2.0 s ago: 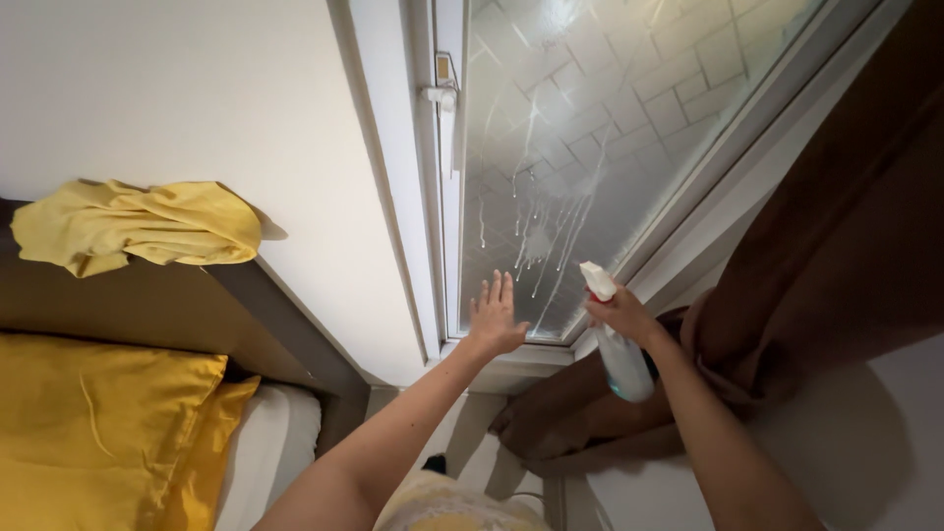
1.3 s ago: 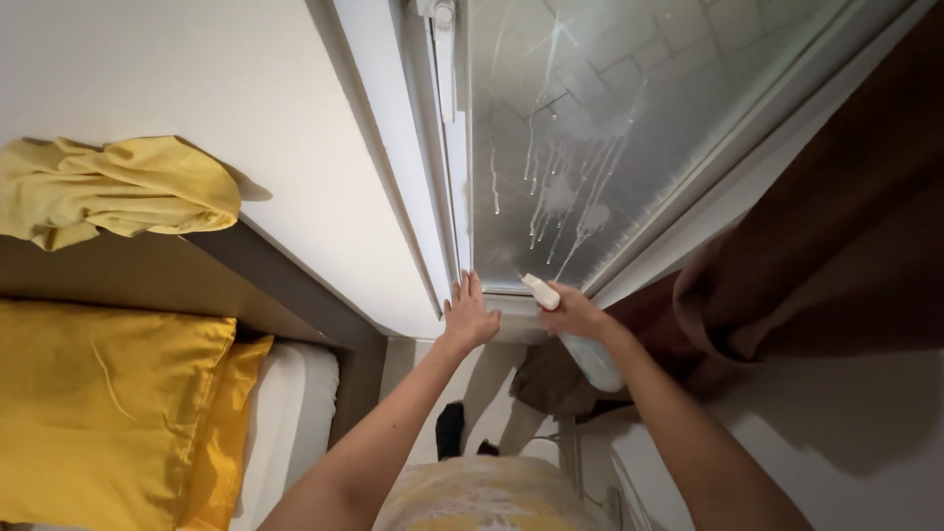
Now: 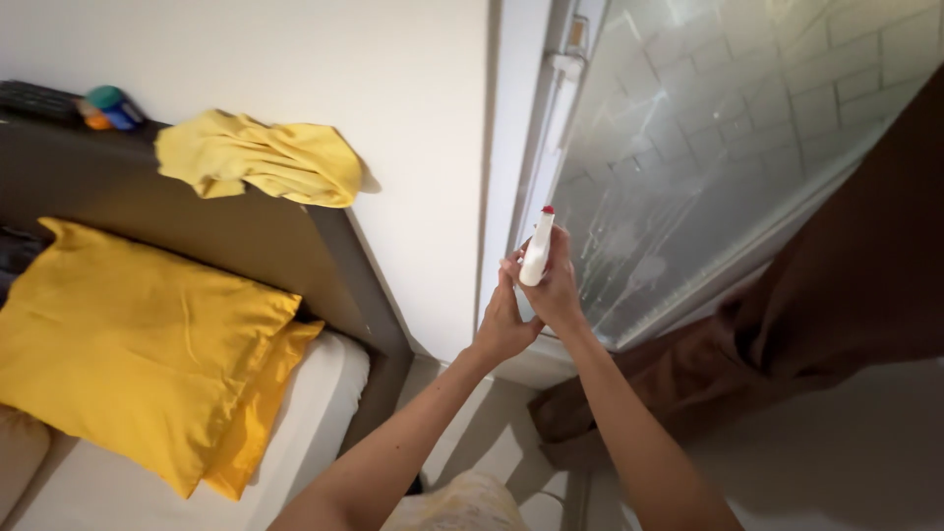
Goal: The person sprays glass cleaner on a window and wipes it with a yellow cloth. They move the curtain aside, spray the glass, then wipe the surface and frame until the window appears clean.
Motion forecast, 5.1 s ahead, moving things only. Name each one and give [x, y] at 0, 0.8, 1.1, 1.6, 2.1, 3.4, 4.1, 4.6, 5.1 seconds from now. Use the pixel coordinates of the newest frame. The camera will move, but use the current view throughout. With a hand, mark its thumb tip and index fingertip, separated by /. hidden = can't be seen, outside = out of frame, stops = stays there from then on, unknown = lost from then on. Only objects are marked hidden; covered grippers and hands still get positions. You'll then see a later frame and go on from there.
clear spray bottle with red and white trigger: [535, 268] [350, 194] [316, 161] [260, 125] [212, 95] [223, 108] stops
yellow cloth: [263, 159] [263, 159] [263, 159] [263, 159] [236, 158] [343, 186] [559, 192] [569, 219] [584, 237]
left hand: [552, 315]/[518, 249] [362, 235]/[331, 167] [309, 242]/[272, 147] [273, 204]/[251, 142] [189, 173]/[166, 159] [171, 169]/[165, 179] [481, 113]/[498, 97] [517, 164]/[503, 158] [529, 201]/[528, 167]
right hand: [506, 266]/[539, 226] [326, 199]/[358, 143] [284, 163]/[326, 106] [218, 119]/[276, 67] [169, 74]/[244, 37] [372, 188]/[360, 166] [612, 100]/[604, 80] [616, 151]/[610, 155] [626, 161]/[623, 150]

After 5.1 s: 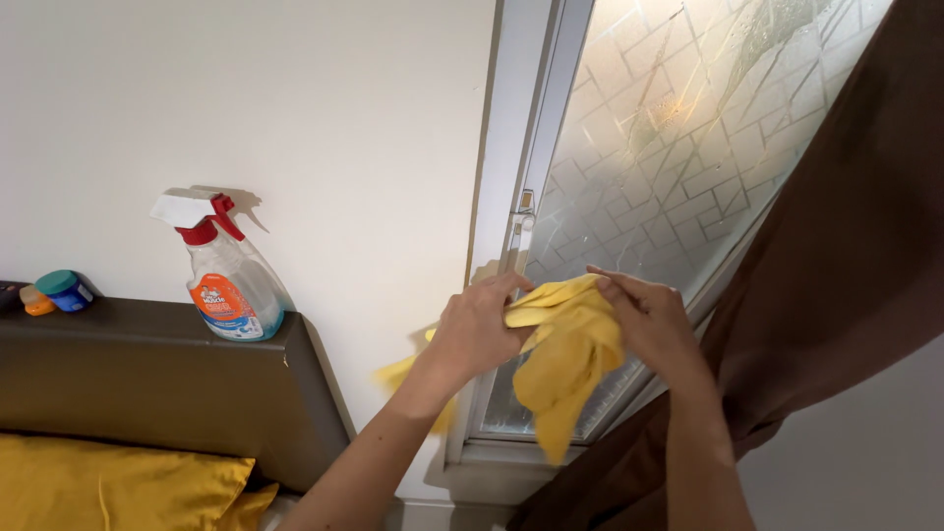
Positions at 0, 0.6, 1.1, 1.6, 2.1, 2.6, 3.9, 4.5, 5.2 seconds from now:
yellow cloth: [565, 339] [551, 328] [587, 343] [579, 355] [575, 309] [707, 76] outside outside outside
left hand: [533, 321]/[524, 293] [533, 304]/[545, 284] [527, 375]/[530, 311] [580, 304]/[582, 305] [635, 204]/[607, 192] outside unknown
right hand: [599, 281]/[589, 271] [611, 292]/[597, 287] [660, 269]/[655, 287] [600, 248]/[597, 277] [578, 290]/[634, 223] outside outside outside outside

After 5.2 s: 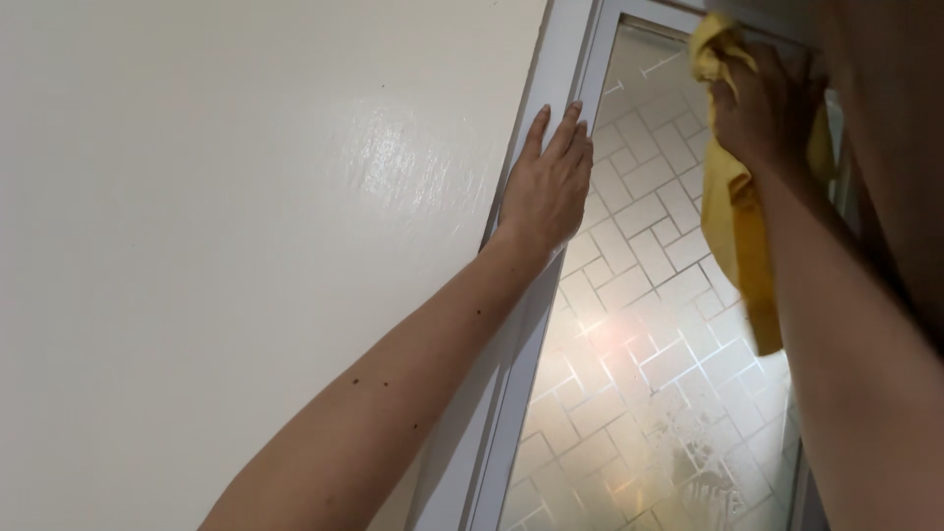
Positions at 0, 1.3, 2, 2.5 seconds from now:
yellow cloth: [742, 184] [626, 213] [725, 104] [764, 132]
left hand: [580, 176]/[582, 136] [547, 81]/[535, 57] [634, 27]/outside [623, 45]/outside
right hand: [704, 95]/[711, 72] [583, 116]/[586, 84] outside outside

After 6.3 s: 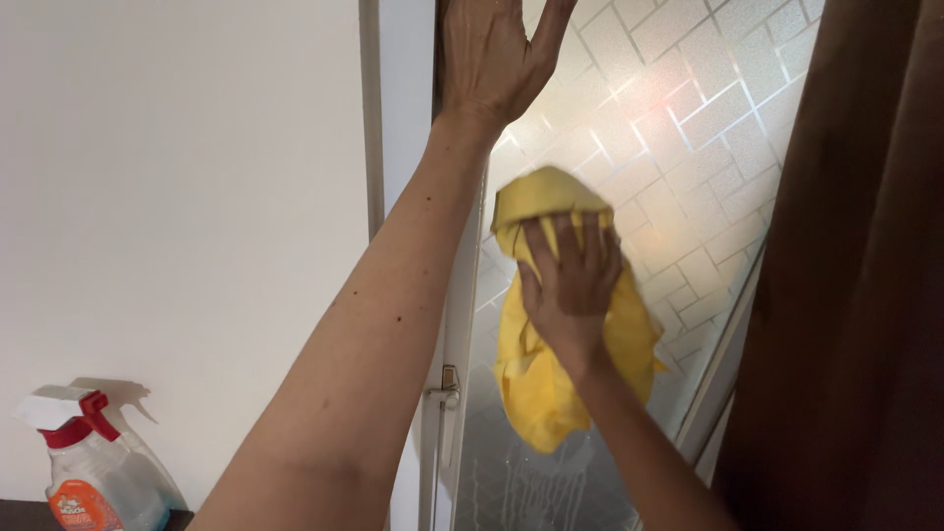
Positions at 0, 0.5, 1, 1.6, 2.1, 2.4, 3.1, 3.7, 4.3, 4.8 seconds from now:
yellow cloth: [568, 310] [579, 284] [550, 244] [538, 387] [593, 335] [661, 257] [693, 318] [669, 369] [620, 327] [635, 392]
right hand: [522, 262]/[534, 221] [569, 224]/[593, 183] [519, 175]/[527, 139] [497, 349]/[497, 320] [574, 314]/[590, 271] [707, 161]/[750, 125] [684, 258]/[726, 233] [661, 330]/[691, 310] [664, 235]/[721, 222] [642, 343]/[693, 338]

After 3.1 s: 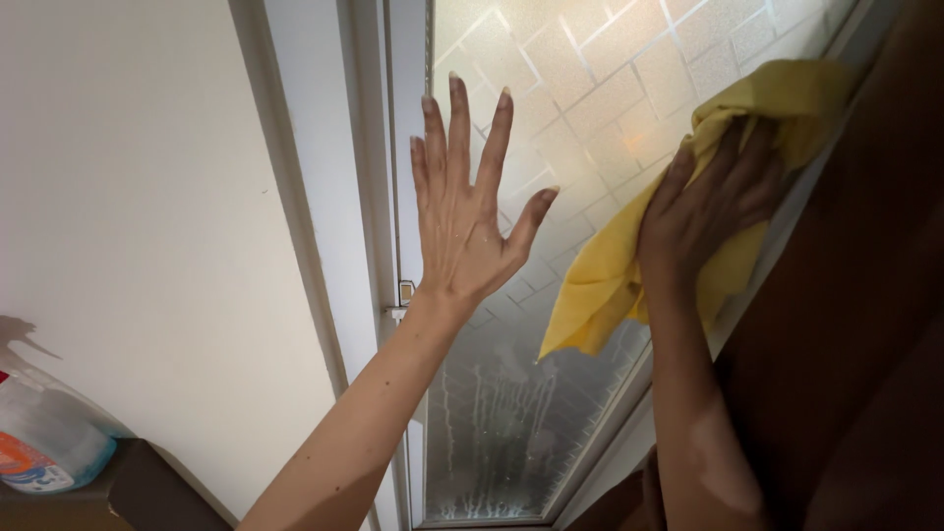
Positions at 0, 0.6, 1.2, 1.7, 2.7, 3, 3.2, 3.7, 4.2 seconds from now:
yellow cloth: [686, 221] [652, 278] [602, 234] [613, 302] [611, 300] [568, 259] [565, 265] [513, 365] [499, 392]
left hand: [556, 191]/[507, 99] [521, 220]/[474, 141] [517, 224]/[462, 144] [552, 302]/[513, 228] [484, 359]/[444, 289] [474, 365]/[433, 296] [470, 389]/[430, 322] [479, 422]/[442, 353] [463, 464]/[433, 397]
right hand: [684, 149]/[739, 115] [647, 235]/[683, 212] [663, 118]/[734, 100] [624, 251]/[681, 243] [627, 251]/[674, 229] [566, 168]/[622, 122] [528, 226]/[569, 189] [477, 362]/[497, 337] [482, 395]/[490, 370]

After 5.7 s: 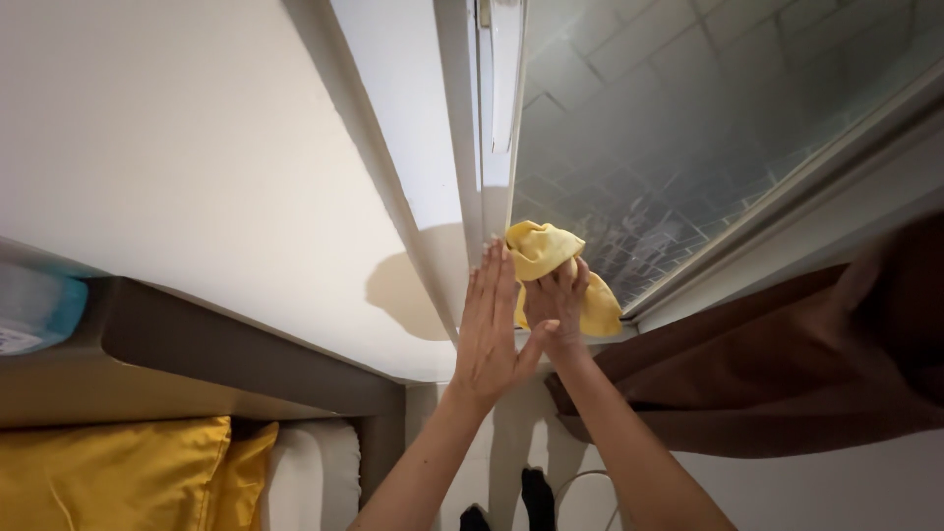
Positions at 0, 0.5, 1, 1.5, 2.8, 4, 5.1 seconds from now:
yellow cloth: [558, 276] [595, 149] [608, 184] [622, 233] [647, 201] [611, 288] [578, 310]
left hand: [556, 319]/[503, 251] [576, 304]/[521, 229] [581, 301]/[545, 235] [585, 312]/[555, 253] [600, 304]/[565, 252] [603, 332]/[584, 287] [585, 344]/[572, 311]
right hand: [531, 278]/[525, 255] [528, 145]/[586, 113] [580, 187]/[624, 168] [613, 225]/[659, 221] [616, 197]/[659, 183] [624, 293]/[635, 300] [602, 296]/[605, 299]

